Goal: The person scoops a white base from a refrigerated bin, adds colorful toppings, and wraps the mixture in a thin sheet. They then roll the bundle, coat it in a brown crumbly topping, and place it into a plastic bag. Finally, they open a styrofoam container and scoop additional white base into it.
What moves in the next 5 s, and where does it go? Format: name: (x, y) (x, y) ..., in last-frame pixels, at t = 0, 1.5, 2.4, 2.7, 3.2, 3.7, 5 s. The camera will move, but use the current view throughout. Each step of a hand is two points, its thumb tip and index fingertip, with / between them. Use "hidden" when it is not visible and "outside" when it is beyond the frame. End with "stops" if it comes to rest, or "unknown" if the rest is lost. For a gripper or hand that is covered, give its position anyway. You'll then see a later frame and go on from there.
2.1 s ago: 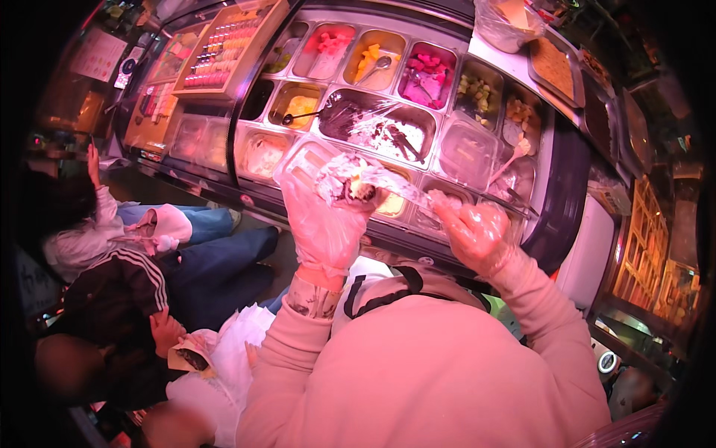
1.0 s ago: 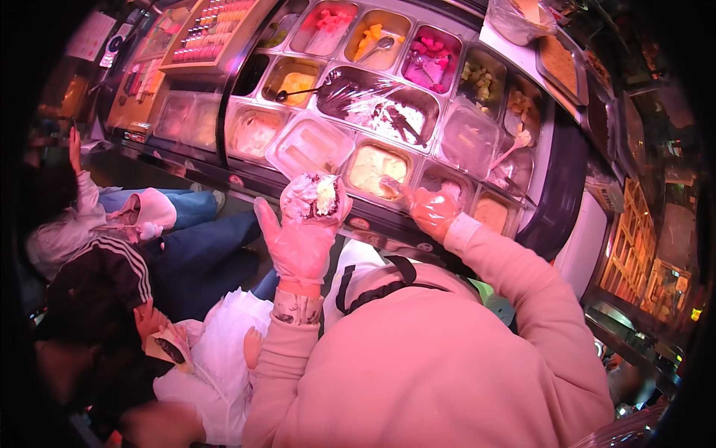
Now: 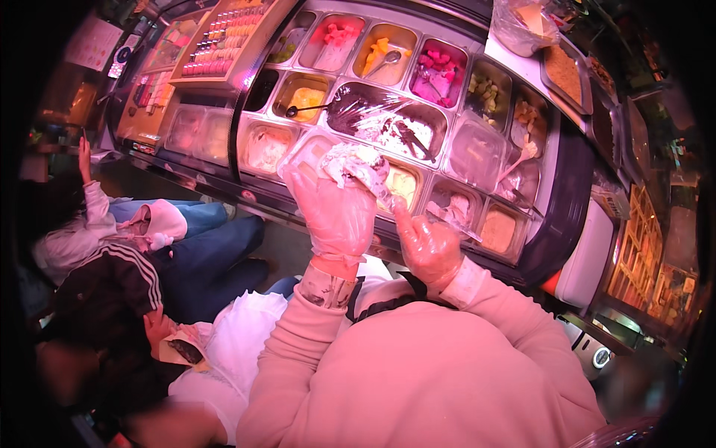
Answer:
cream-filled thin dough wrapper: (354, 168) (320, 185) (342, 147) (321, 154) (399, 182) (485, 127) (470, 140)
metal spatula with yellow cream: (378, 190) (415, 189) (382, 176) (422, 192) (423, 217) stops
left hand: (280, 173)/(324, 129) (257, 186)/(305, 157) (274, 139)/(326, 112) (253, 161)/(298, 135) (328, 161)/(384, 149) (448, 95)/(475, 105) (467, 117)/(461, 114)
right hand: (409, 231)/(398, 200) (448, 213)/(442, 218) (417, 230)/(405, 197) (433, 225)/(431, 206) (520, 148)/(516, 153) (514, 135)/(514, 131) (483, 126)/(477, 121)

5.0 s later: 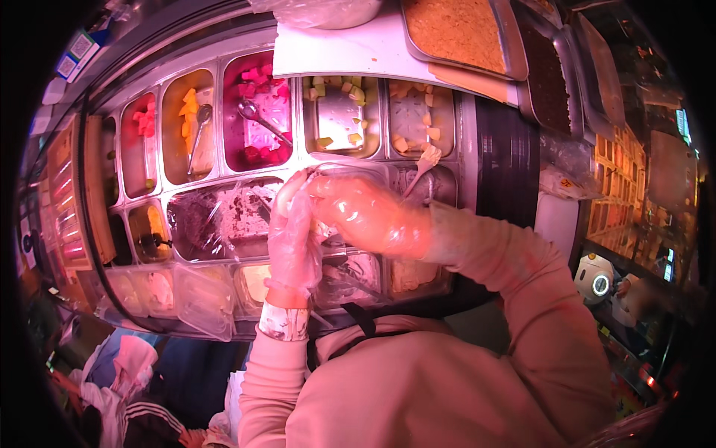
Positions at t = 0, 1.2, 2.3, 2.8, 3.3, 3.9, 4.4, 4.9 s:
cream-filled thin dough wrapper: (319, 218) (294, 213) (270, 232) (259, 236) (272, 251) (269, 244) (267, 254) (284, 295)
pale orange melon cube: hidden (284, 209) (261, 234) (248, 236) (261, 254) (258, 247) (258, 254) (274, 293)
pale orange melon cube: hidden hidden (287, 229) (276, 230) (289, 248) (285, 241) (285, 248) (257, 266)
left hand: (297, 197)/(298, 174) (260, 206)/(277, 177) (237, 230)/(257, 200) (206, 235)/(247, 199) (219, 255)/(256, 219) (214, 250)/(254, 213) (210, 257)/(251, 217) (227, 297)/(265, 250)
right hand: (313, 223)/(305, 211) (313, 212)/(312, 204) (340, 95)/(344, 97) (345, 105)/(341, 97) (330, 150)/(336, 135) (342, 72)/(348, 67) (337, 90)/(340, 85) (298, 285)/(286, 276)

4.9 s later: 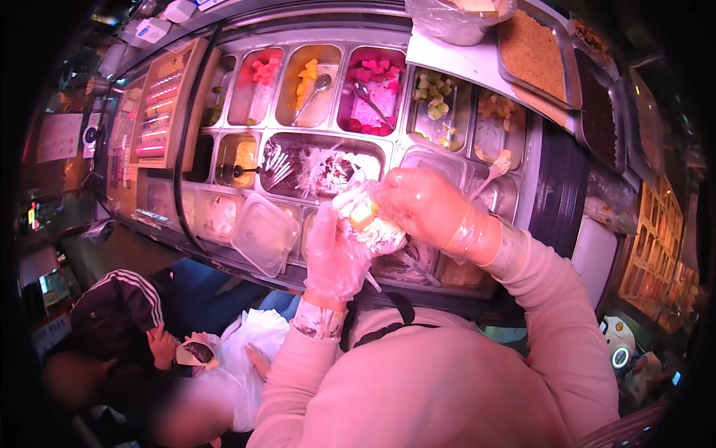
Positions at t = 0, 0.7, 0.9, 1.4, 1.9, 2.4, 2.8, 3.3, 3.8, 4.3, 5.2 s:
cream-filled thin dough wrapper: (369, 221) (294, 210) (276, 205) (276, 179) (280, 174) (306, 129) (339, 100) (339, 118) (270, 124) (240, 135) (240, 145)
metal dragon fruit spoon: (373, 103) (373, 103) (375, 98) (385, 121) (365, 115) (368, 86) (362, 104) (345, 115) (393, 99) (377, 100) (377, 100)
metal mango spoon: (315, 92) (315, 92) (315, 92) (315, 92) (315, 92) (315, 92) (315, 92) (315, 92) (315, 92) (332, 96) (342, 83)
pale orange melon cube: (361, 216) hidden hidden hidden hidden hidden hidden hidden (270, 111) (237, 127) (239, 137)
pale orange melon cube: (348, 198) (308, 209) (289, 205) (286, 181) (290, 175) (318, 128) (307, 126) (294, 124) (281, 123) (247, 134) (249, 144)
green fruit cube: hidden (295, 200) (276, 196) (276, 169) (280, 162) (303, 119) (334, 87) hidden hidden hidden hidden
magenta dragon fruit cubes: hidden hidden hidden hidden hidden hidden (353, 102) (343, 113) (268, 120) (235, 139) (237, 149)
left hand: (322, 201)/(364, 182) (275, 198)/(300, 183) (254, 198)/(282, 182) (255, 172)/(281, 154) (261, 163)/(284, 147) (285, 120)/(307, 105) (313, 85)/(333, 77) (335, 117)/(340, 97) (266, 128)/(270, 104) (229, 141)/(241, 119) (231, 152)/(243, 127)
right hand: (384, 215)/(377, 204) (383, 105)/(388, 104) (390, 111)/(394, 110) (386, 107)/(383, 111) (365, 103)/(366, 106) (371, 98)/(368, 103) (364, 139)/(370, 136) (350, 174)/(360, 151) (402, 113)/(408, 114) (321, 110)/(336, 113) (345, 93)/(342, 91)

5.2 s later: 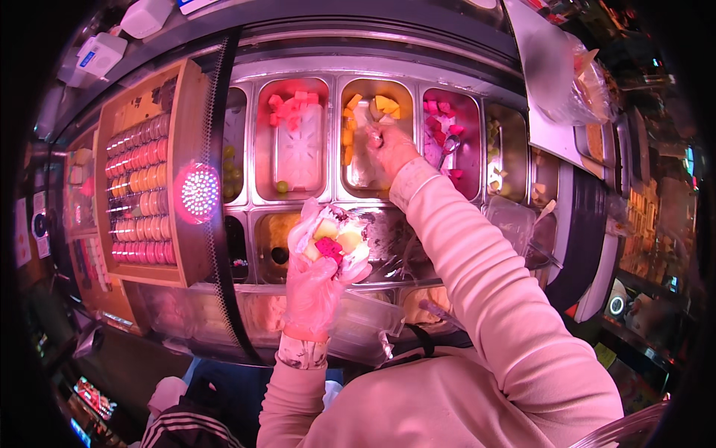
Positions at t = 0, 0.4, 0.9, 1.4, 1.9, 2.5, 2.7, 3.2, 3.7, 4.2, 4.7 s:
cream-filled thin dough wrapper: (332, 242) (340, 224) (391, 171) (399, 175) (392, 195) (390, 227) (389, 230) (393, 244) (394, 254) (412, 268) (446, 168)
metal mango spoon: (374, 116) (380, 113) (423, 154) (422, 160) (404, 183) (404, 146) (400, 145) (385, 142) (371, 139) stops
pale orange melon cube: (326, 230) (333, 211) hidden hidden hidden (373, 222) (375, 225) (382, 237) (392, 245) (402, 254) (438, 162)
pale orange melon cube: (349, 241) (355, 221) hidden hidden hidden hidden hidden hidden hidden hidden hidden
green fruit cube: hidden hidden hidden hidden hidden (388, 206) (389, 210) (397, 222) (417, 197) (435, 173) (451, 152)
magenta dragon fruit cubes: (329, 249) (337, 228) (391, 172) (400, 180) (389, 208) (391, 227) (392, 231) (398, 247) (395, 260) (409, 271) (444, 179)
yellow mango cube: hidden hidden (401, 135) (382, 155) (367, 188) (376, 258) (371, 258) (373, 271) (376, 271) (389, 283) (427, 188)
yellow mango cube: hidden hidden hidden hidden hidden hidden hidden (371, 179) (408, 242) (439, 247) (467, 150)
left hand: (335, 261)/(313, 208) (340, 240)/(322, 194) (360, 156)/(373, 136) (368, 157)/(378, 133) (353, 172)/(374, 148) (350, 203)/(379, 184) (352, 210)/(379, 191) (320, 209)/(385, 195) (311, 212)/(387, 191) (333, 215)/(404, 198) (389, 123)/(448, 129)
right hand: (371, 126)/(369, 125) (374, 130)/(380, 137) (440, 185)/(441, 207) (457, 213)/(460, 172) (462, 216)/(445, 180) (433, 160)/(428, 139) (386, 187)/(356, 152) (382, 200)/(368, 189) (393, 231)/(379, 220) (393, 242)/(381, 242) (480, 126)/(449, 124)

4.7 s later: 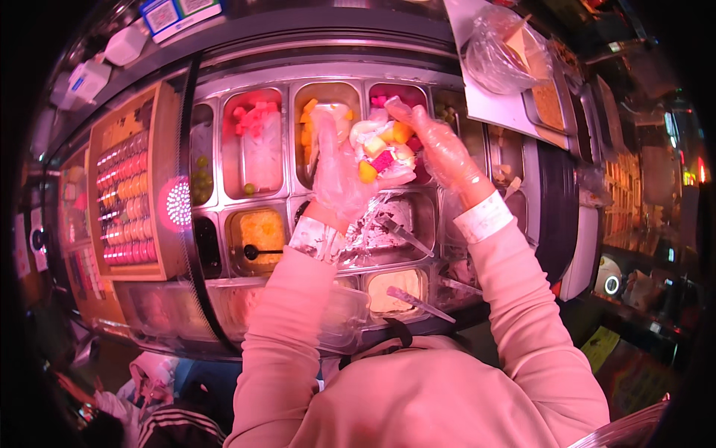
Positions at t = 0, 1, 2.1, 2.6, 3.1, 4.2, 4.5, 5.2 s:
cream-filled thin dough wrapper: (383, 151) (343, 205) (311, 208) (278, 219) (265, 232) (258, 222) (255, 215) (251, 215)
magenta dragon fruit cubes: (383, 161) hidden (323, 215) (285, 225) (274, 237) (265, 228) (263, 222) (261, 220)
yellow mango cube: (367, 171) hidden hidden (265, 235) (255, 249) (248, 240) stops
yellow mango cube: (402, 132) hidden (309, 203) (273, 218) (265, 235) (258, 222) (255, 222) (250, 220)
left hand: (323, 117)/(383, 116) (300, 182)/(340, 157) (268, 195)/(307, 171) (218, 220)/(270, 188) (207, 239)/(253, 203) (206, 226)/(251, 190) (201, 229)/(246, 186) (202, 234)/(242, 193)
right hand: (411, 107)/(387, 112) (349, 233)/(338, 221) (321, 227)/(306, 174) (329, 104)/(301, 118) (249, 131)/(251, 114) (272, 205)/(243, 186) (260, 128)/(259, 124) (258, 198)/(252, 185)

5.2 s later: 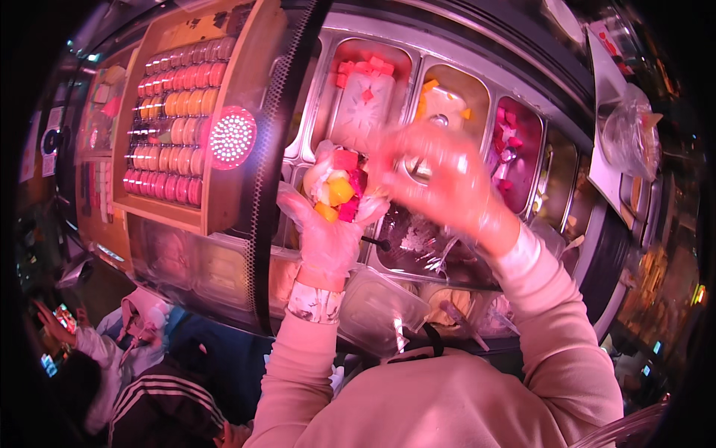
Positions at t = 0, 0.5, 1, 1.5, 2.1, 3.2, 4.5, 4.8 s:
cream-filled thin dough wrapper: (342, 186) (350, 217) (348, 234) (388, 297) (438, 363) (477, 389) (516, 343) (527, 354)
magenta dragon fruit cubes: (354, 196) (354, 230) (358, 249) (386, 313) (441, 366) (469, 382) (510, 344) hidden
yellow mango cube: (327, 211) (329, 241) (328, 258) (364, 305) (414, 383) (440, 400) (486, 363) (498, 355)
yellow mango cube: (340, 192) (338, 228) (346, 251) (378, 297) (421, 375) (448, 396) (493, 358) (509, 347)
red watermelon cube: (346, 160) (347, 194) (355, 213) (398, 276) (448, 347) (477, 368) (520, 324) hidden
red watermelon cube: hidden (364, 231) (371, 254) (407, 305) (445, 371) (469, 389) (510, 350) (523, 343)
green grape: hidden hidden hidden hidden (421, 360) (452, 382) (504, 338) (517, 331)
left hand: (275, 192)/(334, 154) (273, 217)/(336, 182) (273, 230)/(342, 194) (317, 269)/(387, 239) (402, 379)/(430, 329) (437, 397)/(462, 359) (505, 345)/(512, 311) (516, 331)/(530, 307)
right hand: (381, 178)/(381, 159) (324, 134)/(318, 127) (284, 103)/(279, 96) (394, 312)/(359, 301) (488, 328)/(456, 333) (513, 390)/(505, 374) (558, 314)/(553, 299) (550, 361)/(547, 352)

